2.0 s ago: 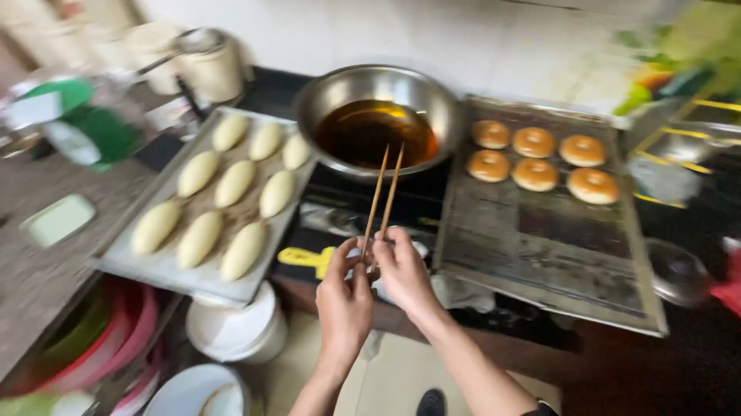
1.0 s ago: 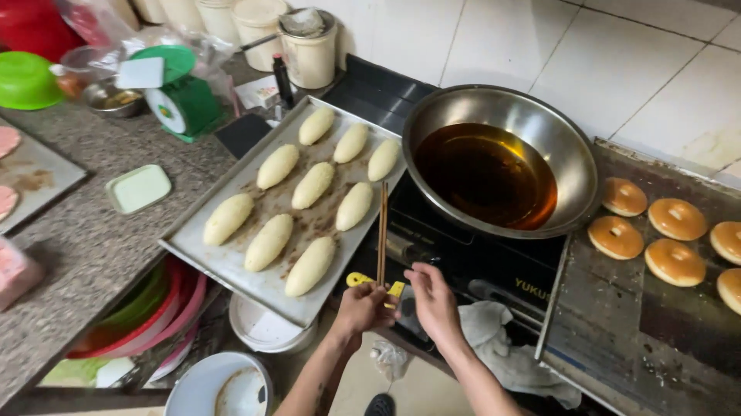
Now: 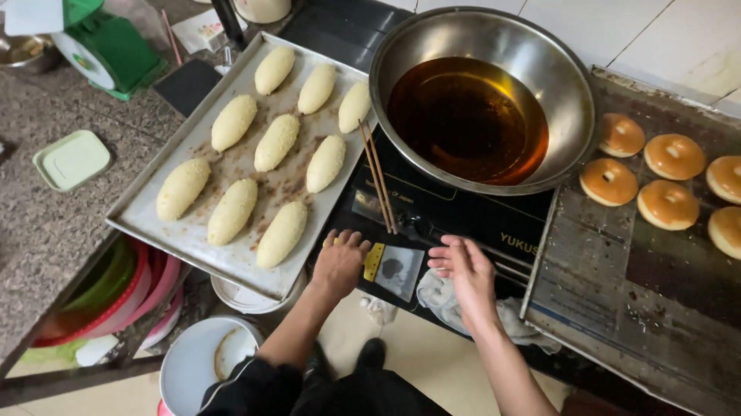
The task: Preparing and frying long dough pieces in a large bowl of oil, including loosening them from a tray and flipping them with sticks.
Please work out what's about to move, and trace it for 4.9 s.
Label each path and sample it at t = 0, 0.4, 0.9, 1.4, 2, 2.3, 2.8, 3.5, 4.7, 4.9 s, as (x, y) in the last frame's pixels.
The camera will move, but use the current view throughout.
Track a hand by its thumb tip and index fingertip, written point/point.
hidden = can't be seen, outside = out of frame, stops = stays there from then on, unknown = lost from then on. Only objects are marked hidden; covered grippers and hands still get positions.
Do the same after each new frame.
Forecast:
yellow-handled metal scraper: (375, 262) (369, 260) (222, 261) (154, 270) (20, 176) (60, 154) (91, 158) (107, 161) (100, 97) (134, 118)
long pale dough piece: (183, 188) (183, 188) (183, 188) (183, 188) (183, 188) (183, 188) (180, 185) (190, 189) (264, 91) (379, 53)
left hand: (357, 265)/(367, 246) (353, 260)/(358, 249) (194, 293)/(193, 262) (140, 303)/(131, 272) (5, 175)/(4, 175) (43, 155)/(57, 153) (80, 157)/(90, 155) (98, 161)/(105, 160) (86, 116)/(96, 91) (112, 135)/(122, 111)
right hand: (458, 241)/(443, 239) (449, 246)/(437, 243) (384, 230)/(369, 232) (335, 233)/(323, 236) (201, 156)/(206, 162) (186, 163)/(225, 167) (156, 170)/(214, 177) (173, 177)/(221, 179) (255, 77)/(290, 54) (364, 39)/(411, 10)

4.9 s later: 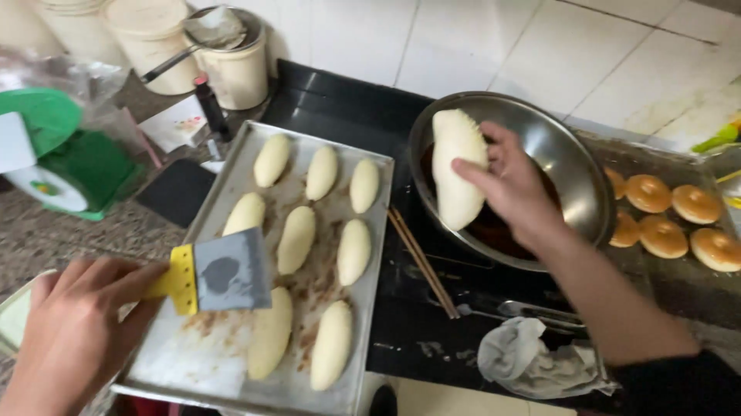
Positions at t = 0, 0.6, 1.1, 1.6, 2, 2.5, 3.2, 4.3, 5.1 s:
yellow-handled metal scraper: (193, 277) (176, 315) (174, 319) (155, 311) (171, 329) (195, 338) (205, 336) (203, 314) (232, 314)
long pale dough piece: (459, 169) (496, 175) (493, 176) (492, 169) stops
long pale dough piece: (270, 333) (270, 333) (270, 333) (270, 333) (270, 333) (268, 335) (277, 335) (291, 308) (479, 171)
left hand: (158, 300)/(166, 268) (144, 339)/(146, 306) (144, 342)/(146, 309) (124, 331)/(124, 301) (135, 333)/(148, 331) (171, 336)/(174, 338) (181, 328)/(189, 324) (173, 331)/(184, 303) (199, 337)/(206, 299)
right hand: (456, 164)/(481, 127) (484, 170)/(504, 138) (477, 173)/(501, 136) (479, 117)/(504, 96) (284, 258)/(303, 239) (238, 325)/(294, 296) (250, 331)/(299, 312) (278, 303)/(298, 270) (467, 164)/(495, 127)

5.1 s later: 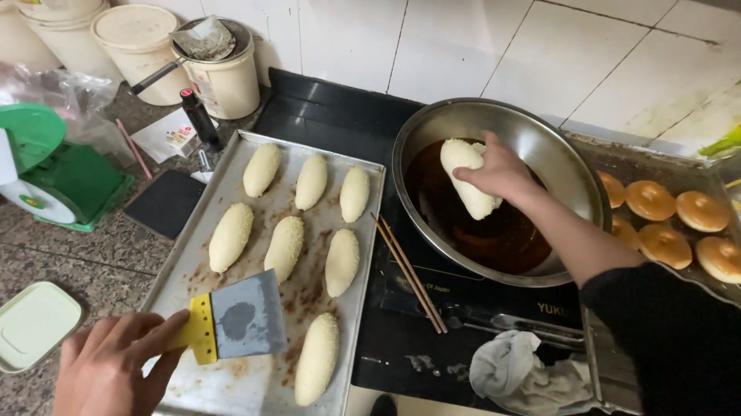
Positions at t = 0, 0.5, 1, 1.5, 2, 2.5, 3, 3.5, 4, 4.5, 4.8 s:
yellow-handled metal scraper: (211, 327) (202, 339) (199, 335) (227, 346) (246, 358) (255, 356) (263, 354) (265, 353) (249, 339) (253, 305) (220, 356)
long pale dough piece: (469, 178) (452, 188) (445, 192) stops
long pale dough piece: (316, 358) (316, 358) (316, 358) (316, 358) (313, 359) (320, 357) (324, 357) (325, 358) (330, 338) (492, 172) (482, 147)
left hand: (177, 351)/(184, 313) (171, 366)/(177, 322) (167, 360)/(178, 320) (190, 344)/(205, 340) (226, 349)/(231, 347) (233, 348)/(243, 343) (242, 344)/(250, 343) (238, 346)/(241, 347) (219, 348)/(237, 321) (221, 327)/(226, 288) (192, 390)/(194, 345)
right hand: (454, 172)/(484, 133) (436, 184)/(461, 144) (428, 156)/(467, 121) (321, 306)/(335, 296) (294, 349)/(349, 331) (302, 352)/(352, 335) (308, 354)/(356, 334) (309, 355)/(354, 335) (323, 336)/(357, 302) (491, 174)/(526, 122) (479, 144)/(505, 103)

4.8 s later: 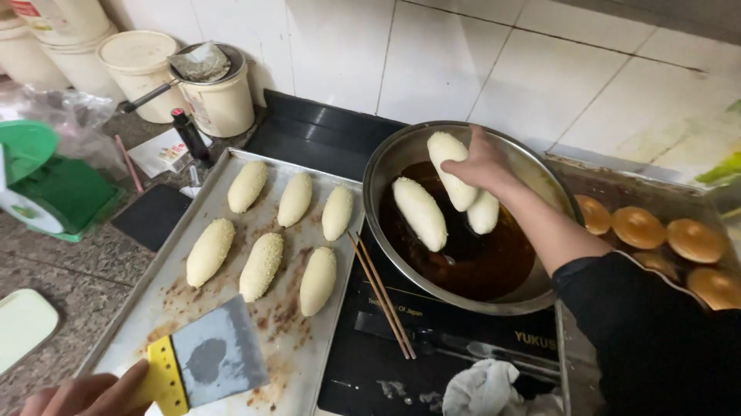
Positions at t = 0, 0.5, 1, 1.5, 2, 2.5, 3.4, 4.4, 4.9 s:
yellow-handled metal scraper: (175, 372) (146, 346) (116, 319) (85, 292) (129, 247) (152, 242) (158, 241) (160, 240) (165, 271)
long pale dough piece: (453, 170) (450, 186) (444, 191) (454, 196) stops
long pale dough piece: (210, 252) (210, 252) (210, 252) (210, 252) (214, 254) (212, 254) (224, 256) (418, 208) (458, 250)
right hand: (444, 167)/(473, 127) (439, 181)/(463, 147) (428, 182)/(458, 138) (295, 153)/(310, 135) (204, 228)/(239, 223) (182, 241)/(233, 234) (199, 245)/(242, 238) (393, 205)/(435, 158) (439, 242)/(470, 201)

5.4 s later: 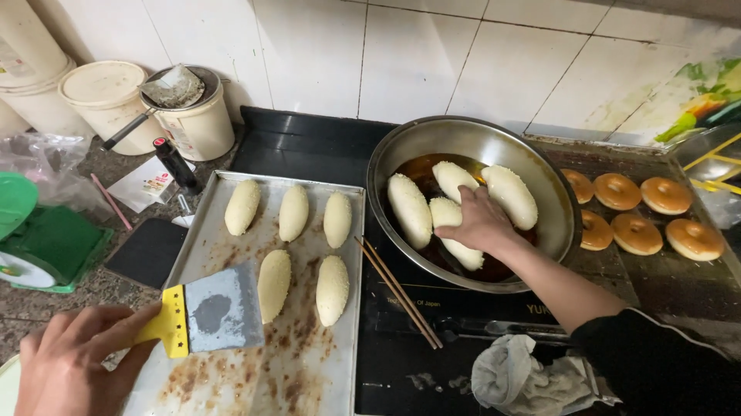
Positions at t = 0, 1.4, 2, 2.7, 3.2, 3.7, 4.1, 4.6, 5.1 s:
yellow-handled metal scraper: (182, 320) (203, 289) (219, 284) (216, 282) (221, 267) (263, 321) (273, 356) (278, 365) (361, 407)
long pale dough piece: (456, 232) (440, 198) stops
long pale dough piece: (273, 285) (269, 288) (277, 288) (273, 284) (324, 255) (478, 229) (480, 248) (475, 254) (472, 258)
left hand: (148, 344)/(154, 304) (187, 287)/(190, 286) (202, 281)/(202, 286) (197, 285)/(197, 283) (194, 279)/(200, 251) (232, 353)/(227, 314) (247, 400)/(236, 353) (256, 410)/(242, 363) outside/(343, 398)
right hand: (436, 231)/(461, 187) (247, 279)/(294, 263) (259, 280)/(298, 270) (253, 276)/(294, 263) (318, 251)/(342, 208) (483, 240)/(463, 186) (483, 261)/(451, 221) (486, 272)/(450, 224) (526, 231)/(508, 204)

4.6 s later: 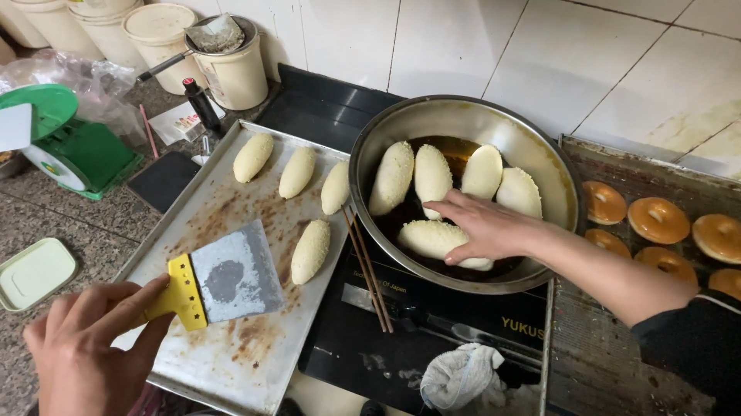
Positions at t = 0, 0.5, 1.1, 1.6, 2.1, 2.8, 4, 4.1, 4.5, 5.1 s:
wooden chopstick: (365, 270) (365, 270) (365, 270) (365, 270) (314, 288) (545, 188) (531, 162) (528, 165) (499, 114) (378, 92)
wooden chopstick: (372, 270) (372, 270) (372, 270) (372, 270) (318, 289) (555, 206) (601, 215) (599, 216) (596, 205) (516, 153)
yellow-handled metal scraper: (196, 290) (290, 361) (375, 355) stops
left hand: (169, 325)/(162, 278) (268, 377)/(277, 348) (352, 357)/(369, 336) (368, 327)/(378, 294) (331, 329)/(341, 310) (587, 236)/(585, 213) (561, 144)/(542, 151) (561, 149)/(543, 156) (526, 94)/(504, 106) (384, 58)/(365, 77)
right hand: (447, 263)/(425, 206) (482, 222)/(472, 190) (539, 313)/(533, 312) (532, 338)/(521, 331) (498, 315)/(485, 291) (585, 198)/(596, 184) (622, 210)/(607, 206) (621, 210)/(606, 206) (619, 201)/(603, 194) (543, 145)/(521, 144)

